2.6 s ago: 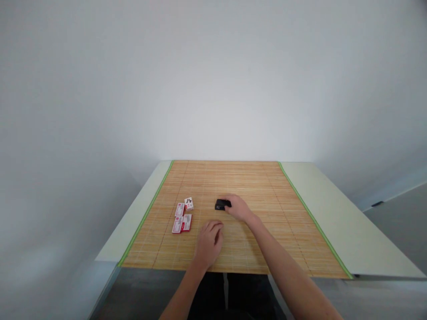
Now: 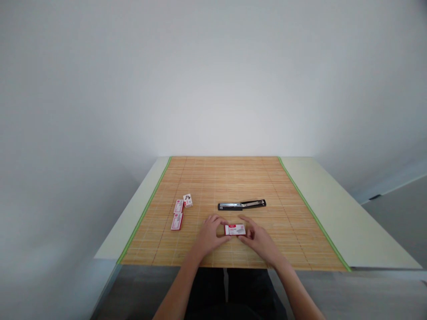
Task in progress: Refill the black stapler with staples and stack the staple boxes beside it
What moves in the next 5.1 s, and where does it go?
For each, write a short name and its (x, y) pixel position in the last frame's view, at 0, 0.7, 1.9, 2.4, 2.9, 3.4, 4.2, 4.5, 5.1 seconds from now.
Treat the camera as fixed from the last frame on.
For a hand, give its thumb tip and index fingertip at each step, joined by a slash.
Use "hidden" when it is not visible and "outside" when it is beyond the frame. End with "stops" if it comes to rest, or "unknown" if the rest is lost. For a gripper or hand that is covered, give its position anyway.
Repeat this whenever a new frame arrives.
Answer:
black stapler: (242, 205) (242, 205) (242, 205) (242, 205) (242, 205) (242, 205) (247, 216) stops
red and white staple box: (236, 229) (229, 230) (227, 230) (231, 230) (241, 228) (235, 229) stops
silver strip of staples: hidden hidden hidden (237, 226) hidden hidden (231, 216) stops
left hand: (230, 237)/(228, 226) (226, 237)/(224, 227) (226, 236)/(224, 227) (226, 237)/(224, 227) (223, 237)/(223, 227) (223, 224)/(223, 217) (227, 224)/(227, 216) stops
right hand: (241, 236)/(241, 221) (233, 230)/(232, 228) (232, 229)/(233, 228) (244, 230)/(243, 225) (254, 234)/(250, 225) (240, 232)/(237, 222) (230, 218)/(230, 217) stops

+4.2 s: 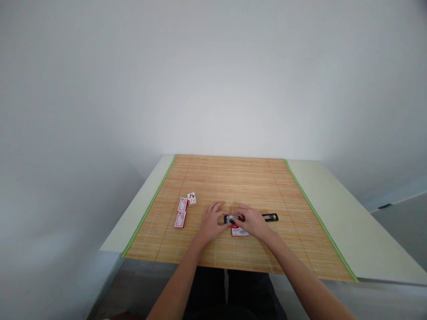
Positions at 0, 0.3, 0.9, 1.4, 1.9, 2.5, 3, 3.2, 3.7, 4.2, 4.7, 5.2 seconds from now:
black stapler: (251, 218) (251, 218) (251, 218) (251, 218) (250, 220) (240, 216) (251, 217) (252, 218) (246, 224) stops
red and white staple box: (240, 231) (240, 231) (240, 231) (240, 231) (240, 231) (240, 231) (231, 227) (226, 229) (238, 230) stops
red and white staple box: (180, 220) (180, 220) (180, 220) (180, 220) (180, 220) (180, 220) (180, 220) (180, 220) (180, 220) (180, 220) (189, 223) (218, 225)
left hand: (230, 225)/(231, 216) (230, 225)/(231, 216) (230, 225)/(231, 216) (230, 225)/(231, 216) (230, 225)/(231, 216) (228, 218)/(228, 210) (235, 231)/(235, 219) (233, 242)/(230, 220) (246, 244)/(238, 225) (233, 237)/(223, 209) (188, 234)/(188, 214) (220, 235)/(219, 217)
right hand: (234, 219)/(234, 218) (234, 219)/(234, 218) (235, 220)/(234, 218) (236, 223)/(236, 222) (270, 222)/(268, 215) (241, 218)/(237, 211) (250, 214)/(251, 205) (253, 218)/(253, 209) (249, 225)/(246, 219) stops

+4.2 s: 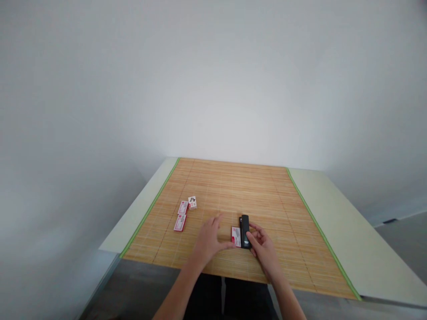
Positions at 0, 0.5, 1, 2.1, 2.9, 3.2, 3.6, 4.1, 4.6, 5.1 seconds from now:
red and white staple box: (180, 223) (188, 226) (218, 230) (237, 238) (237, 238) (237, 238) hidden hidden hidden hidden
red and white staple box: (183, 208) (183, 208) (183, 208) (183, 208) (183, 233) (228, 234) (236, 237) stops
small white staple box with stapler picture: (192, 203) (192, 203) (192, 203) (192, 203) (192, 203) (192, 203) (192, 203) (193, 202) (228, 215) (235, 219)
left hand: (232, 243)/(223, 214) (187, 237)/(188, 217) (219, 241)/(219, 221) (210, 224)/(207, 206) (180, 240)/(190, 222) (226, 245)/(231, 221) (238, 251)/(241, 227) (192, 199)/(191, 195) (227, 211)/(226, 208) (229, 218)/(229, 212)
right hand: (250, 233)/(250, 225) (248, 234)/(248, 226) (249, 234)/(248, 226) (256, 239)/(253, 233) (254, 241)/(251, 234) (252, 241)/(250, 232) (250, 242)/(248, 234) (251, 241)/(250, 233) (249, 243)/(249, 232) (239, 254)/(248, 232)

